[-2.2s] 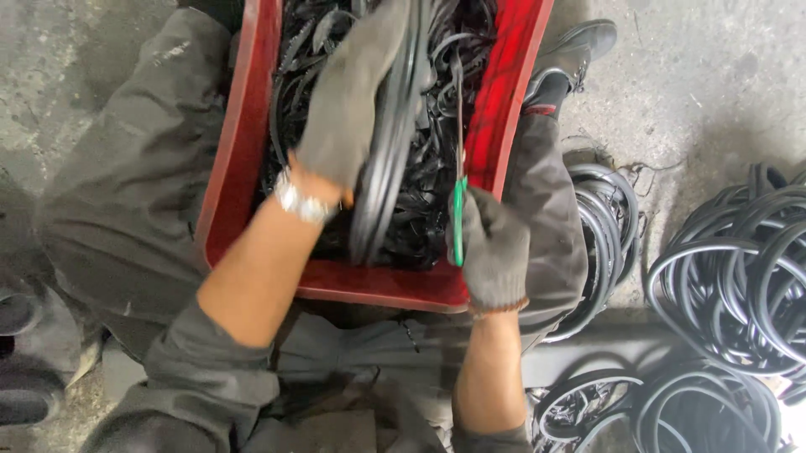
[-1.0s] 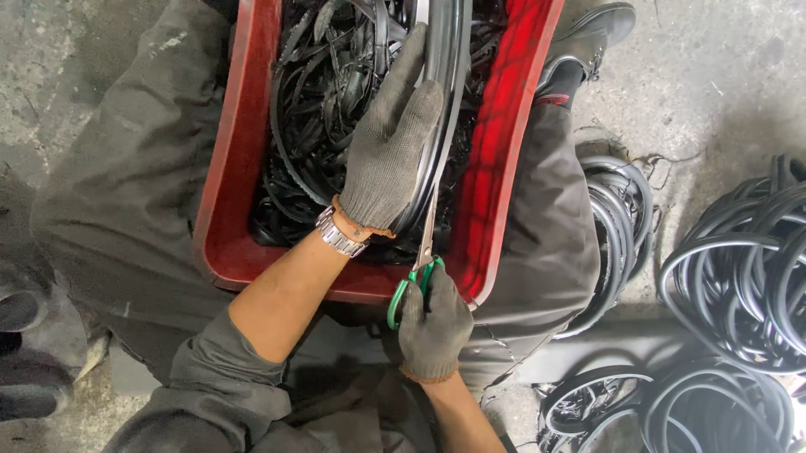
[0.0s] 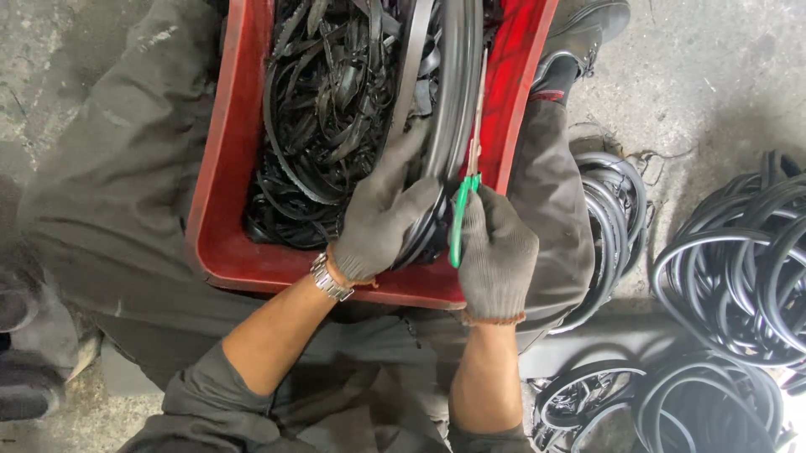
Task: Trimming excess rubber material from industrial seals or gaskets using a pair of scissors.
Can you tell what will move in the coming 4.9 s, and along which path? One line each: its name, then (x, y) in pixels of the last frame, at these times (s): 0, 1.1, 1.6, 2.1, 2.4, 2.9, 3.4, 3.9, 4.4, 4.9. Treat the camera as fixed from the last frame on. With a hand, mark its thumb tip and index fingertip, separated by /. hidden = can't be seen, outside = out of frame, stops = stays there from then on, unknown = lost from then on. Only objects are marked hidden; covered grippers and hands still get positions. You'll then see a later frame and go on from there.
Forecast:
green-handled scissors: (474, 170) (418, 244) (413, 227) (416, 220) (413, 220) (445, 181) (454, 210) (462, 225) (435, 214) (457, 181)
grooved black rubber seal ring: (451, 113) (414, 100) (409, 101) (406, 105) (403, 106) (429, 108) (436, 127) (466, 100) (446, 98) (455, 89)
left hand: (430, 177)/(424, 116) (416, 6)/outside outside/(425, 28) (403, 43)/outside (399, 48)/(399, 9) (426, 125)/(420, 73) (451, 63)/(459, 52) (473, 49)/(487, 9) (451, 58)/(443, 10) (451, 102)/(448, 63)
right hand: (471, 196)/(472, 184) (416, 269)/(428, 246) (406, 249)/(416, 231) (408, 245)/(416, 232) (408, 247)/(415, 229) (441, 206)/(446, 192) (458, 230)/(443, 226) (455, 250)/(446, 234) (426, 239)/(440, 221) (445, 209)/(460, 188)

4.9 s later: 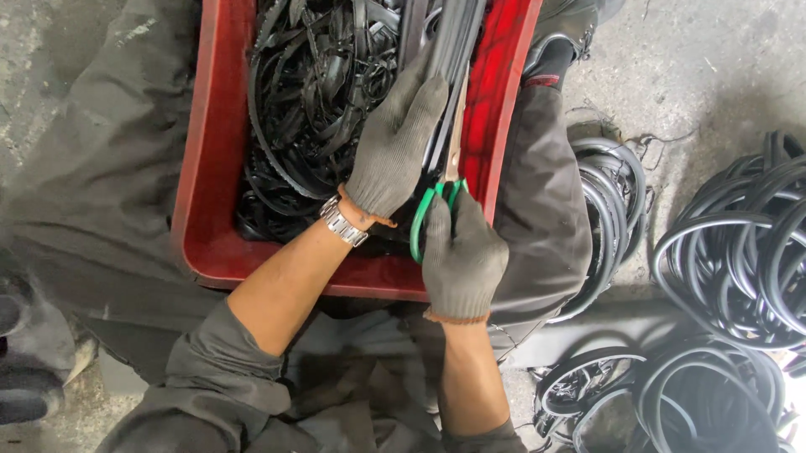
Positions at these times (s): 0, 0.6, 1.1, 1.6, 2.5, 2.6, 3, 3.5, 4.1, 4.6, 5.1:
green-handled scissors: (451, 172) (419, 228) (448, 177) (474, 112) (461, 222) (454, 231) (435, 226) (443, 176) (454, 204) (454, 224) (414, 242)
grooved black rubber seal ring: (447, 76) (428, 89) (434, 93) (439, 97) (472, 79) (463, 85) (440, 93) (421, 102) (401, 109) (448, 96) (413, 99)
left hand: (442, 90)/(439, 49) (417, 88)/(416, 51) (421, 150)/(423, 110) (408, 183)/(422, 148) (466, 89)/(465, 37) (458, 93)/(450, 35) (428, 114)/(425, 59) (411, 150)/(415, 106) outside (453, 73)/(457, 30) (406, 85)/(412, 40)
right hand: (439, 201)/(453, 179) (412, 253)/(428, 232) (439, 204)/(447, 197) (469, 135)/(476, 133) (454, 249)/(454, 231) (448, 259)/(448, 236) (423, 253)/(438, 233) (434, 204)/(446, 190) (455, 225)/(447, 221) (449, 249)/(441, 233) (408, 268)/(422, 245)

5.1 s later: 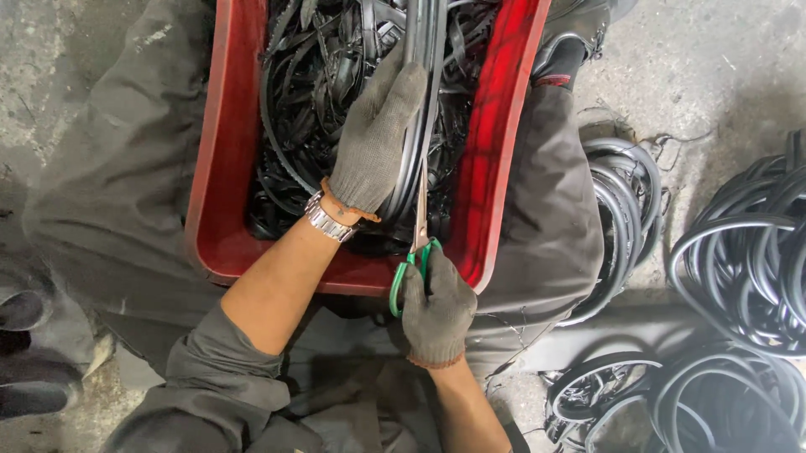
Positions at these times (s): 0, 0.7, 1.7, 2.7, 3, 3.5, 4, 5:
green-handled scissors: (421, 238) (464, 167) (415, 231) (419, 255) (412, 245) (424, 200) (457, 126) (452, 207)
grooved black rubber seal ring: (419, 94) (439, 103) (409, 97) (416, 106) (411, 104) (409, 103) (436, 101) (453, 53)
left hand: (413, 80)/(418, 36) (432, 153)/(439, 119) (405, 109)/(393, 56) (418, 121)/(401, 71) (412, 116)/(398, 67) (407, 132)/(393, 84) (426, 145)/(419, 92) (451, 58)/(455, 34)
right hand: (414, 265)/(429, 241) (465, 198)/(473, 182) (405, 260)/(424, 243) (416, 283)/(424, 263) (407, 274)/(418, 252) (418, 227)/(426, 219) (460, 138)/(458, 144) (446, 232)/(451, 214)

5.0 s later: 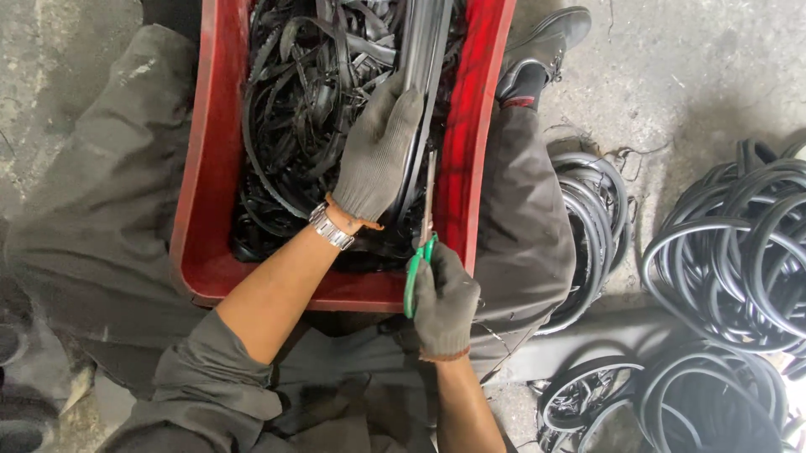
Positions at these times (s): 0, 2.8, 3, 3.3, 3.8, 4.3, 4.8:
green-handled scissors: (426, 237) hidden hidden (348, 226) (421, 185) (424, 205) (442, 265)
wide black rubber seal ring: hidden (341, 43) (321, 171) (400, 150) (227, 237) (273, 191) (396, 132)
left hand: (417, 100)/(421, 77) (225, 166)/(253, 162) (156, 169)/(189, 186) (221, 214)/(237, 177) (10, 250)/(160, 225) (128, 114)/(278, 85) (380, 117)/(418, 123)

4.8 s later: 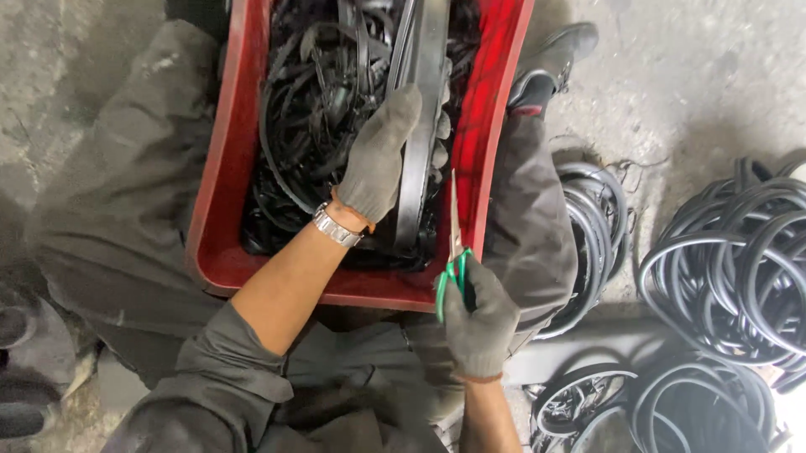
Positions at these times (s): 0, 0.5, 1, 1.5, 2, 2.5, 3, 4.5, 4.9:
green-handled scissors: (456, 248) (428, 267) (426, 257) (427, 256) (420, 252) (452, 241) (424, 275) (427, 201) (450, 140)
wide black rubber seal ring: (419, 113) (413, 129) (408, 132) (403, 134) (400, 135) (403, 137) (404, 137) (416, 122) (434, 125)
left hand: (407, 96)/(439, 107) (394, 103)/(437, 105) (387, 93)/(432, 105) (384, 91)/(428, 104) (382, 99)/(426, 104) (386, 97)/(426, 108) (383, 100)/(432, 111) (405, 130)/(440, 142) (430, 157)/(446, 158)
right hand: (446, 282)/(464, 258) (417, 293)/(445, 274) (409, 282)/(447, 262) (409, 280)/(446, 261) (403, 278)/(436, 266) (446, 269)/(450, 250) (416, 301)/(435, 285) (419, 227)/(436, 218) (453, 162)/(466, 173)

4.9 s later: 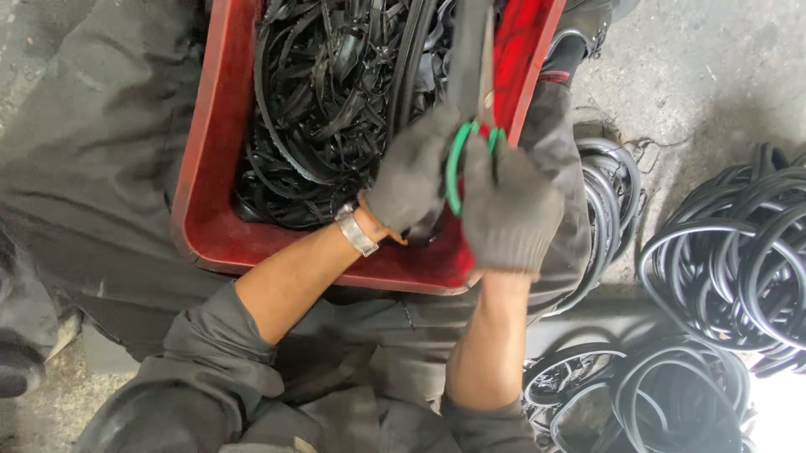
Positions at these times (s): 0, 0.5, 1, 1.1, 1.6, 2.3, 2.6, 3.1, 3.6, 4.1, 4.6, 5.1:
green-handled scissors: (485, 111) (454, 178) (455, 225) (445, 217) (432, 203) (438, 188) (461, 147) (433, 222) (447, 173) (466, 131) (501, 69) (469, 163)
wide black rubber seal ring: (451, 82) (428, 99) (459, 74) (448, 70) (431, 76) (439, 75) (454, 62) (440, 78) (450, 64) (446, 58) (459, 63) (462, 85)
left hand: (445, 122)/(460, 122) outside/(460, 6) outside/(493, 14) outside/(477, 13) outside/(461, 21) (439, 33)/(465, 38) (444, 58)/(471, 75) (421, 55)/(443, 72) (429, 75)/(442, 64) (438, 79)/(445, 63) (449, 87)/(469, 95) outside
right hand: (478, 133)/(489, 146) (456, 201)/(461, 185) (449, 252)/(460, 228) (435, 246)/(456, 226) (413, 230)/(446, 216) (423, 211)/(448, 200) (441, 179)/(464, 169) (418, 243)/(440, 230) (426, 203)/(446, 198) (447, 161)/(463, 163) (486, 95)/(499, 122) (475, 176)/(461, 178)

